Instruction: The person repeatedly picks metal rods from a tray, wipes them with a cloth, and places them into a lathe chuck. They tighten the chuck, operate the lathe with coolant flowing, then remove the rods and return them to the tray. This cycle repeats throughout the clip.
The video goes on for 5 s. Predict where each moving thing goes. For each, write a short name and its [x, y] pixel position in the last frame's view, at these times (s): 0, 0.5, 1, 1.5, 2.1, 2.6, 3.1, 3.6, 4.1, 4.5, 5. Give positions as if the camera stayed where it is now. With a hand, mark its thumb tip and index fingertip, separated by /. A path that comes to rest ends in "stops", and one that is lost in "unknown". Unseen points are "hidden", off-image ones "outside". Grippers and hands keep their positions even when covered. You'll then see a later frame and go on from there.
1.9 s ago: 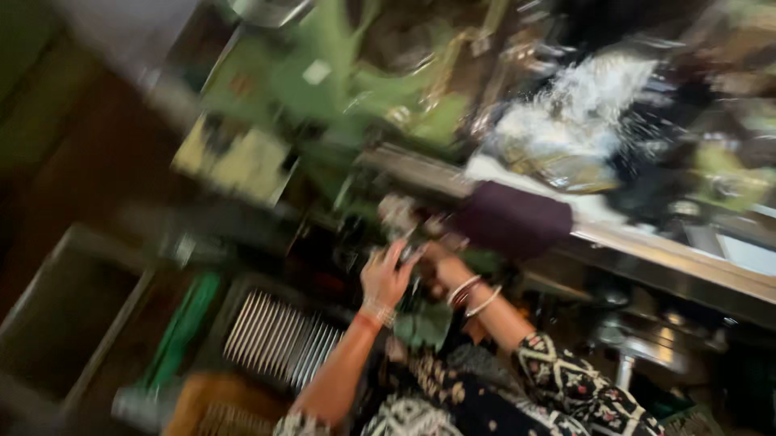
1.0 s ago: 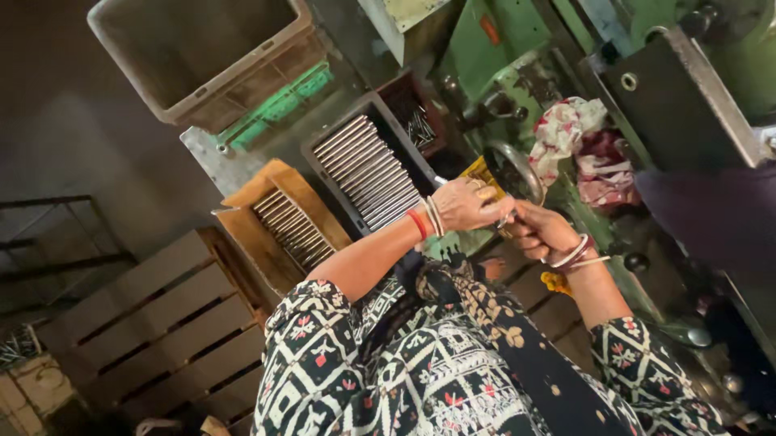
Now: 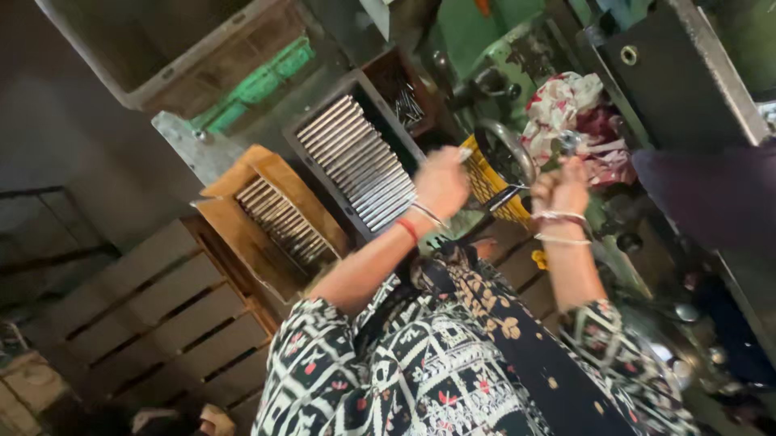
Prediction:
steel rod: hidden hidden hidden hidden [283, 164] [474, 184] [480, 171] [498, 175] [581, 188] outside outside
ring-shaped metal drive dog: [569, 143] [598, 193] [567, 165] [565, 174] [532, 155] [495, 144] [506, 141] [532, 206] [573, 202] [749, 148] outside
metal hex key: [569, 211] [597, 213] [565, 195] [562, 207] [534, 204] [500, 201] [542, 219] [586, 238] [633, 259] outside hidden
left hand: [461, 169]/[460, 157] [295, 219]/[298, 219] [330, 250]/[334, 242] [346, 251]/[342, 235] [277, 135]/[287, 141] [495, 157]/[501, 132] [518, 168]/[513, 145] [544, 207]/[536, 196] [618, 205]/[578, 193] outside outside
right hand: [577, 158]/[568, 164] [606, 204]/[594, 210] [576, 179]/[566, 185] [574, 188]/[563, 195] [542, 168]/[533, 177] [506, 156]/[493, 175] [523, 148]/[514, 170] [534, 198]/[532, 222] [625, 255]/[615, 258] outside outside

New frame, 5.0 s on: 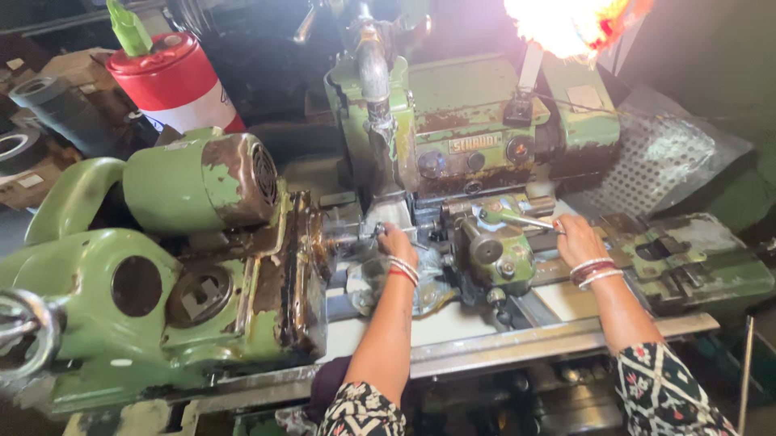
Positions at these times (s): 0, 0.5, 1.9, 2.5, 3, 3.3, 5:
steel rod: [405, 239] [401, 238] [397, 243] [395, 239] [394, 236] [396, 235] [369, 241]
steel rod: [395, 231] [395, 231] [402, 254] [400, 252] [397, 249] [396, 249] [202, 361]
ring-shaped metal drive dog: [380, 230] [377, 231] [373, 241] [369, 243] [367, 239] [367, 240] [334, 246]
ring-shaped metal drive dog: [361, 231] [361, 231] hidden hidden hidden hidden [172, 374]
left hand: [381, 214]/[387, 219] [379, 220]/[384, 224] [374, 227]/[382, 230] [367, 228]/[378, 227] [367, 226]/[375, 223] [363, 226]/[375, 223] [208, 378]/[199, 372]
right hand: [561, 227]/[557, 221] [562, 233]/[559, 227] [569, 233]/[566, 227] [570, 233]/[566, 226] [569, 232]/[568, 225] [569, 229]/[567, 226] [652, 316]/[663, 313]

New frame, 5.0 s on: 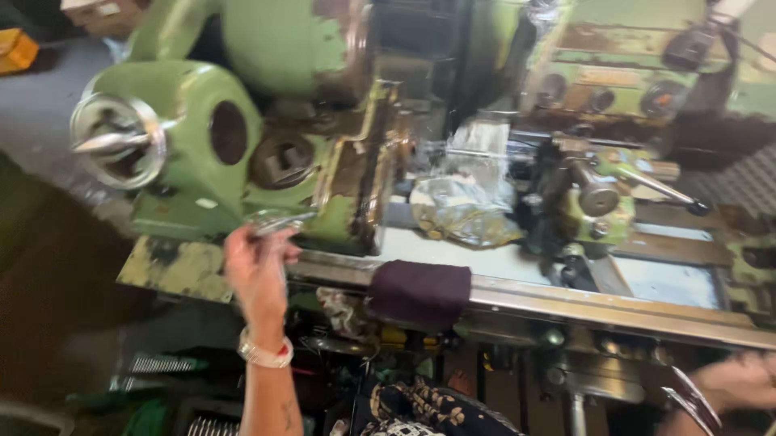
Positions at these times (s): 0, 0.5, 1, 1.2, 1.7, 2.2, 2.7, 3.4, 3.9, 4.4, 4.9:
steel rod: [281, 224] [225, 420] outside [217, 406] [273, 373] [258, 380] [265, 384] [268, 380] [214, 416] outside [244, 422]
ring-shaped metal drive dog: [259, 226] [195, 395] outside [186, 377] [251, 331] [235, 339] [236, 345] [245, 339] [188, 382] [225, 413] [273, 380]
small dark snap gauge: hidden hidden hidden [275, 329] [282, 356] [280, 396] [292, 398] [289, 392] [348, 290] [271, 247] hidden
left hand: [281, 241]/[274, 233] [202, 400]/[208, 393] outside/[170, 432] [191, 385]/[203, 374] [242, 342]/[259, 335] [229, 358]/[252, 346] [234, 356]/[256, 361] [238, 355]/[264, 352] [189, 388]/[212, 393] [240, 410]/[222, 410] [266, 393]/[242, 383]
right hand: [750, 323]/[765, 324] [292, 186]/[286, 152] [286, 248]/[276, 245] [309, 320]/[281, 317] [310, 342]/[290, 343] [302, 390]/[279, 395] [326, 387]/[292, 388] [310, 385]/[290, 387] [353, 289]/[340, 283] [280, 261]/[275, 251] [292, 359]/[295, 367]

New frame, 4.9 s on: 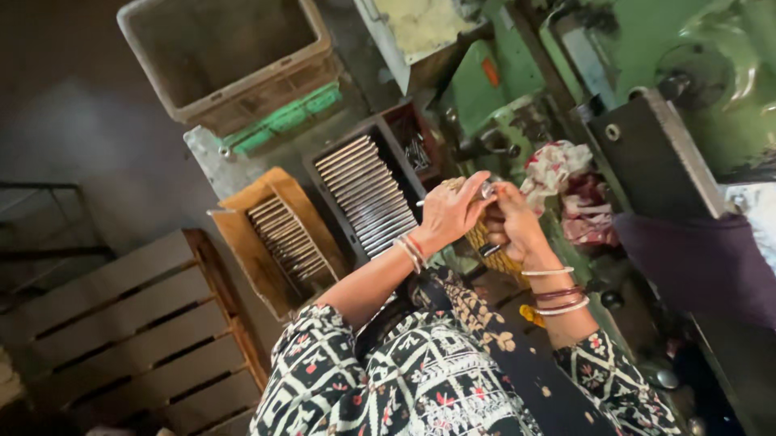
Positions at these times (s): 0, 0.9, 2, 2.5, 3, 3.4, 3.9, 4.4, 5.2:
steel rod: [452, 197] [459, 199] [371, 164] hidden hidden hidden hidden hidden hidden
steel rod: hidden hidden hidden hidden hidden [281, 246] [366, 170] [520, 241] [625, 294]
ring-shaped metal drive dog: [486, 190] [497, 205] [598, 244] [608, 255] [576, 218] [580, 237] [552, 221] [546, 217] [670, 268]
metal hex key: [498, 206] hidden [595, 265] [599, 277] [569, 251] [572, 275] [546, 269] [530, 264] [683, 291]
left hand: [489, 197]/[485, 171] [491, 217]/[496, 194] [379, 170]/[384, 161] [296, 191]/[294, 182] [320, 263]/[324, 262] [285, 244]/[282, 236] [360, 146]/[364, 154] [544, 232]/[561, 205] [666, 277]/[678, 265]
right hand: [501, 188]/[494, 195] [511, 204]/[504, 217] [601, 259]/[590, 264] [612, 273]/[599, 276] [581, 236]/[573, 242] [587, 251]/[579, 257] [559, 237]/[549, 243] [546, 234]/[535, 240] [703, 299]/[691, 294]

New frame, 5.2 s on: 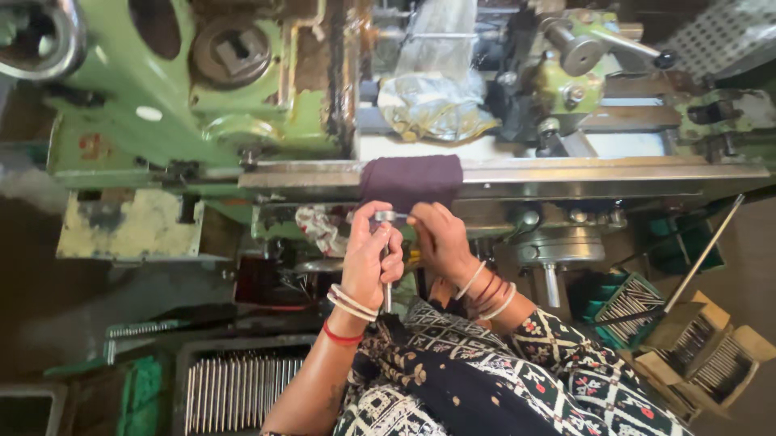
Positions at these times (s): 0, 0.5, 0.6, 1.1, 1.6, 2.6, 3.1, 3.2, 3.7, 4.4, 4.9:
steel rod: [434, 35] [434, 35] [434, 35] [434, 35] [434, 35] [440, 61] [434, 63] [431, 65] [455, 37] [318, 279] [272, 316]
steel rod: [387, 263] [394, 212] [418, 231] [420, 17] [448, 40] [440, 44] [439, 43] [438, 44] [468, 18] hidden hidden
ring-shaped metal drive dog: [390, 34] [390, 34] [390, 34] hidden hidden hidden hidden hidden [436, 18] [333, 253] [296, 297]
ring-shaped metal drive dog: [383, 217] [434, 237] [430, 196] outside [418, 22] [408, 42] [404, 41] [404, 41] hidden hidden hidden
metal hex key: [406, 217] [499, 161] [518, 150] [610, 94] [652, 51] [656, 52] [709, 74] outside hidden hidden hidden
tailstock lever with black knob: [630, 45] [630, 45] [630, 45] [630, 45] [613, 43] [619, 45] [627, 47] [627, 47] [627, 47] hidden hidden
left hand: [388, 225]/[387, 208] [455, 224]/[435, 228] [479, 249]/[456, 252] outside/[442, 24] [432, 9]/[432, 14] [412, 23]/[421, 30] [408, 23]/[419, 29] [418, 19]/[426, 31] [480, 45]/[454, 16] [338, 255]/[320, 247] [294, 294]/[281, 284]
right hand: [415, 210]/[413, 210] [449, 220]/[446, 249] [457, 246]/[451, 271] [598, 99]/[599, 100] [653, 49]/[650, 43] [653, 50]/[650, 53] [718, 64]/[715, 46] outside [639, 196]/[638, 192] [358, 237]/[359, 247] [310, 274]/[313, 284]

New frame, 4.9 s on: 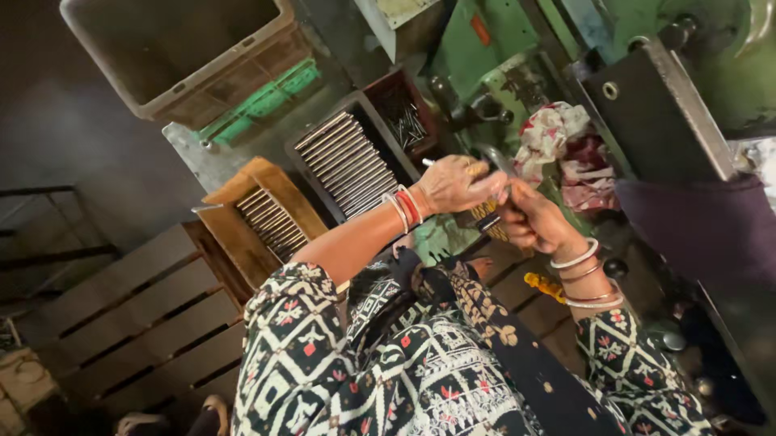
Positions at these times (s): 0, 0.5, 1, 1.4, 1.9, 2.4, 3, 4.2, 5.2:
steel rod: [458, 173] [377, 138] hidden hidden hidden hidden hidden hidden hidden
steel rod: hidden hidden hidden hidden [222, 212] [482, 165] [491, 196] [599, 221] outside
ring-shaped metal drive dog: [500, 188] [548, 158] [603, 218] [596, 201] [598, 194] [511, 150] [515, 160] [595, 222] outside
metal hex key: hidden hidden hidden hidden hidden [504, 210] [530, 180] [628, 285] outside
left hand: [498, 183]/[504, 165] [389, 145]/[397, 129] [282, 177]/[284, 168] [298, 245]/[300, 239] [239, 207]/[239, 209] [488, 165]/[495, 141] [517, 168]/[523, 152] [624, 229]/[595, 218] outside
right hand: [517, 182]/[509, 191] [558, 171]/[554, 177] [611, 233]/[600, 235] [606, 217]/[596, 220] [604, 208]/[599, 214] [521, 168]/[508, 177] [547, 173]/[530, 181] [631, 288]/[619, 289] outside

